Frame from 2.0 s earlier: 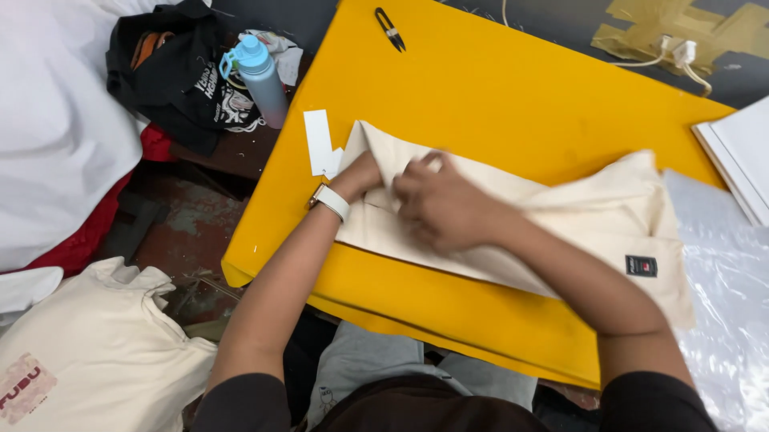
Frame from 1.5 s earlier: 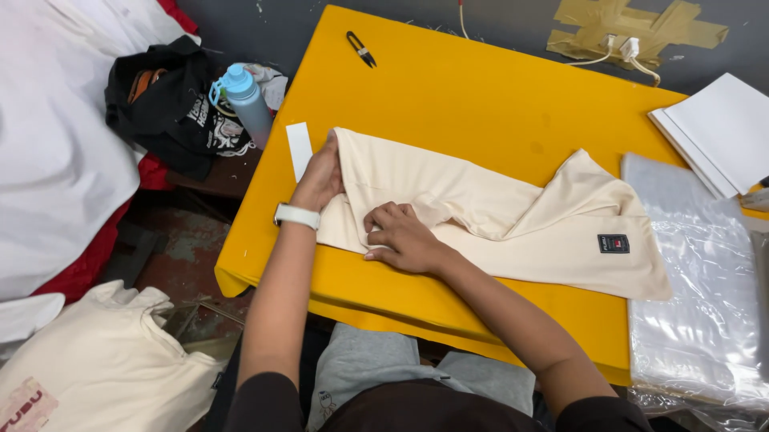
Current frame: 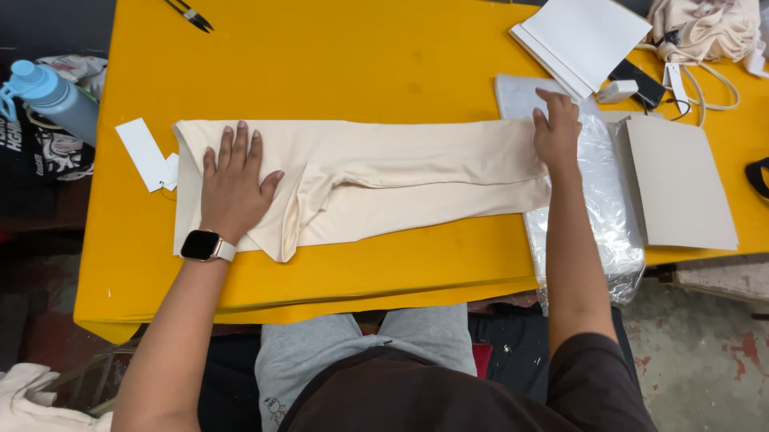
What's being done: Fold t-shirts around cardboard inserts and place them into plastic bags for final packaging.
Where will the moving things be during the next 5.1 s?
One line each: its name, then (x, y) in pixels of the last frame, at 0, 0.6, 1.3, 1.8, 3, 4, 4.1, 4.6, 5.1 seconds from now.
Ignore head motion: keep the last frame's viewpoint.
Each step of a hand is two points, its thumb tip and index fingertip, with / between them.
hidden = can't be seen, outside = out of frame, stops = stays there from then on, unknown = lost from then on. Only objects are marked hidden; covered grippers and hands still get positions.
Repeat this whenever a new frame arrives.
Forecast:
left hand: (283, 171)/(259, 136) (282, 173)/(260, 139) (283, 174)/(262, 138) (280, 174)/(260, 138) (263, 179)/(262, 151) (258, 183)/(267, 148) stops
right hand: (539, 109)/(536, 93) (528, 177)/(525, 165) (508, 140)/(512, 116) (528, 141)/(546, 120) (338, 147)/(333, 116) (530, 150)/(524, 140) (517, 159)/(528, 152) (513, 99)/(505, 97) (500, 170)/(492, 143)

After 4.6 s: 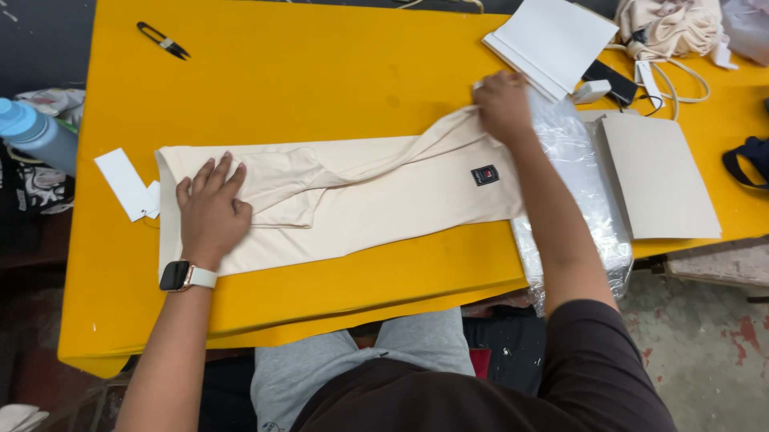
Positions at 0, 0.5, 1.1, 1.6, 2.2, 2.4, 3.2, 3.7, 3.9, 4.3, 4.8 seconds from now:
cream t-shirt with tags: (342, 196) (337, 196) (356, 198) (357, 196) (364, 190) (364, 198) (351, 205) (343, 196) (331, 203) (211, 224) (236, 198)
left hand: (237, 205)/(242, 169) (236, 204)/(242, 168) (240, 208)/(243, 172) (229, 205)/(226, 188) (151, 131)/(149, 138) (111, 230)/(86, 229) (268, 199)/(242, 171) (287, 206)/(274, 180) (293, 213)/(277, 182) (218, 225)/(201, 196) (202, 257)/(193, 230)
right hand: (485, 101)/(477, 99) (478, 171)/(467, 145) (300, 170)/(315, 160) (234, 203)/(224, 180) (230, 209)/(220, 187) (233, 211)/(220, 182) (308, 189)/(290, 168) (500, 175)/(514, 162) (445, 130)/(447, 94) (270, 109)/(267, 112) (350, 149)/(343, 141)

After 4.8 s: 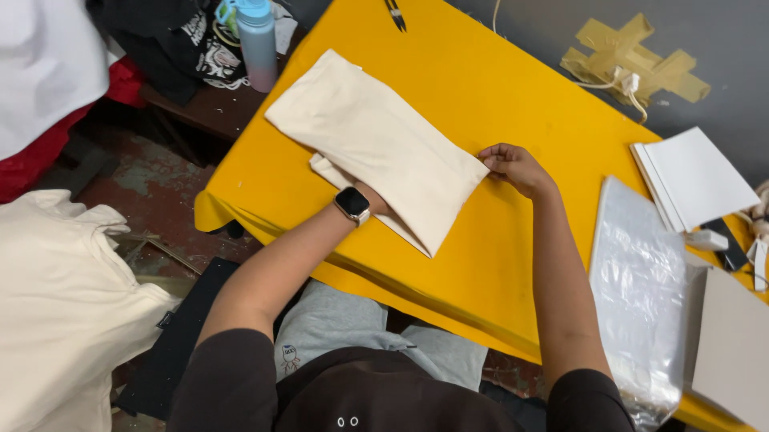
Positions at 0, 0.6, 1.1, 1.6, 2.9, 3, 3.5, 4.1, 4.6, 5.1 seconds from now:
cream t-shirt with tags: (379, 150) (445, 189) (477, 234) (469, 223) (474, 223) (477, 223) (478, 220) (480, 224) (477, 225) (503, 222)
left hand: (335, 178)/(338, 154) (416, 177)/(423, 157) (454, 164)/(428, 174) (445, 150)/(442, 143) (445, 148)/(438, 139) (448, 149)/(451, 142) (427, 145)/(425, 150) (433, 172)/(430, 158) (452, 170)/(434, 170) (448, 165)/(451, 152)
right hand: (484, 164)/(480, 155) (533, 235)/(544, 223) (523, 185)/(524, 186) (522, 171)/(526, 174) (526, 168)/(533, 162) (529, 171)/(528, 161) (548, 179)/(545, 180) (526, 192)/(525, 185) (518, 185)/(520, 184) (563, 178)/(562, 171)

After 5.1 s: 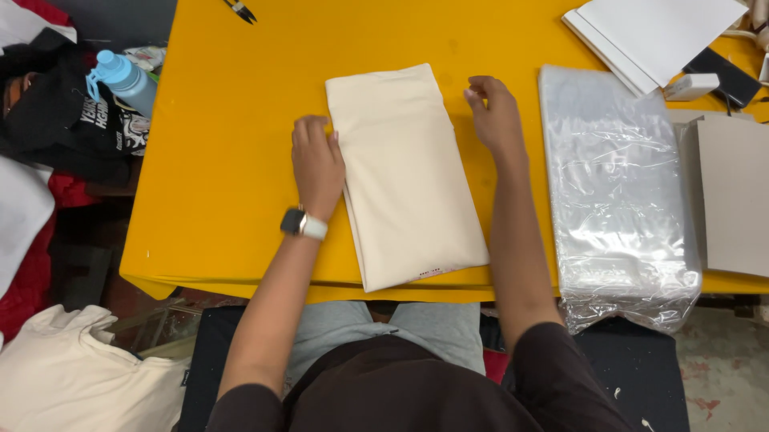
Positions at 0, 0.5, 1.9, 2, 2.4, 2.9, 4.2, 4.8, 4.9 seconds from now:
cream t-shirt with tags: (405, 178) (405, 178) (427, 46) (448, 53) (429, 172) (428, 176) (416, 160) stops
left hand: (333, 137)/(328, 123) (387, 222)/(370, 186) outside (371, 27)/(345, 18) (392, 240)/(403, 222) (418, 204)/(420, 203) (476, 198)/(471, 189) (459, 273)/(468, 248) (425, 263)/(422, 242)
right hand: (470, 92)/(470, 84) (436, 199)/(447, 163) unknown

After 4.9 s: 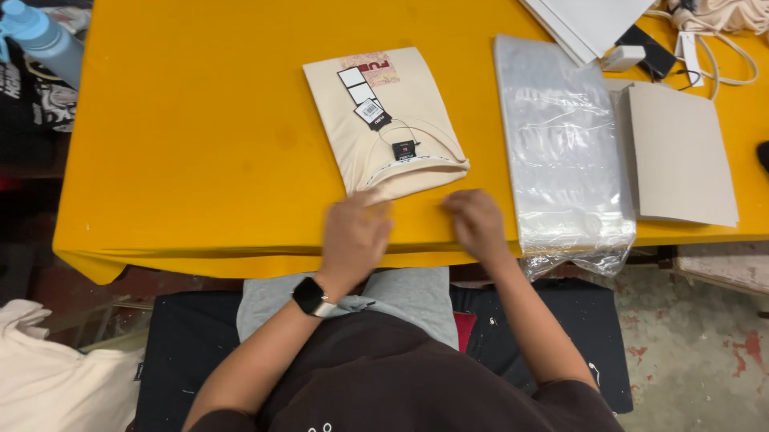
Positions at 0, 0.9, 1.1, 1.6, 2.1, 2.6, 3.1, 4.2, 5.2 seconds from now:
cream t-shirt with tags: (384, 122) (378, 119) (381, 121) (380, 123) (385, 115) (447, 154) (459, 150) (452, 163) (455, 161)
white folded paper sheet: hidden hidden hidden hidden hidden hidden hidden (429, 36) (403, 16)
left hand: (398, 222)/(394, 200) (356, 205)/(357, 209) (354, 205)/(356, 210) (331, 212)/(343, 200) (390, 181)/(401, 156) (462, 145)/(464, 99) (570, 17)/(572, 15) (373, 19)/(398, 16) outside
right hand: (456, 203)/(442, 201) (461, 170)/(454, 169) (467, 169)/(467, 169) (450, 184)/(449, 182) (450, 207)/(439, 192) (464, 195)/(479, 181) (478, 190)/(477, 182) (480, 199)/(483, 186) (481, 196)/(487, 177)

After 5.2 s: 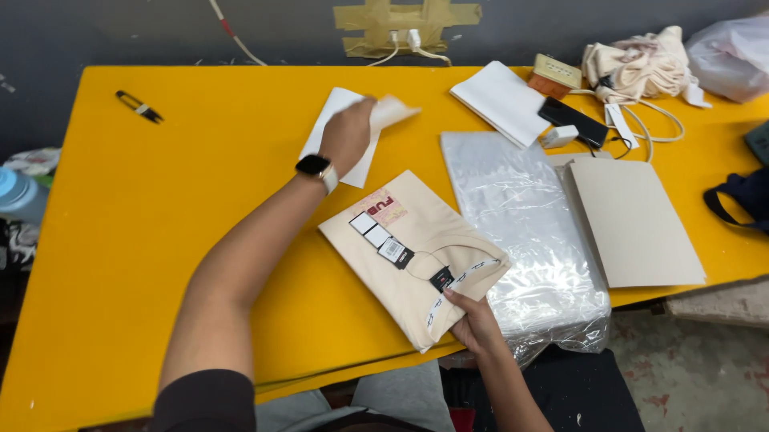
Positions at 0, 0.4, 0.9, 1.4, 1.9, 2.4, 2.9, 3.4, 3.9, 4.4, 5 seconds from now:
cream t-shirt with tags: (415, 258) (423, 262) (432, 279) (411, 298) (436, 278) (373, 248) (362, 255) (336, 272) (367, 269) stops
white folded paper sheet: (348, 134) (499, 79) (312, 128) (273, 214) (277, 246) (267, 252) (246, 245) (244, 246) (317, 241) (323, 251) (328, 255)
white folded paper sheet: hidden (461, 101) (488, 129) stops
left hand: (365, 120)/(375, 106) (540, 93)/(528, 84) (307, 65)/(313, 66) (371, 176)/(381, 167) (279, 274)/(278, 230) (270, 265)/(279, 236) (272, 265)/(280, 235) (221, 259)/(177, 254) (342, 271)/(338, 274) (361, 294)/(361, 297) (335, 246)/(323, 216)
right hand: (445, 291)/(450, 267) (448, 294)/(450, 273) (481, 317)/(476, 300) (471, 315)/(462, 295) (486, 296)/(480, 273) (422, 257)/(418, 239) (404, 262)/(412, 242) (359, 293)/(350, 268) (385, 243)/(393, 221) (344, 269)/(332, 255) (331, 300)/(336, 259)

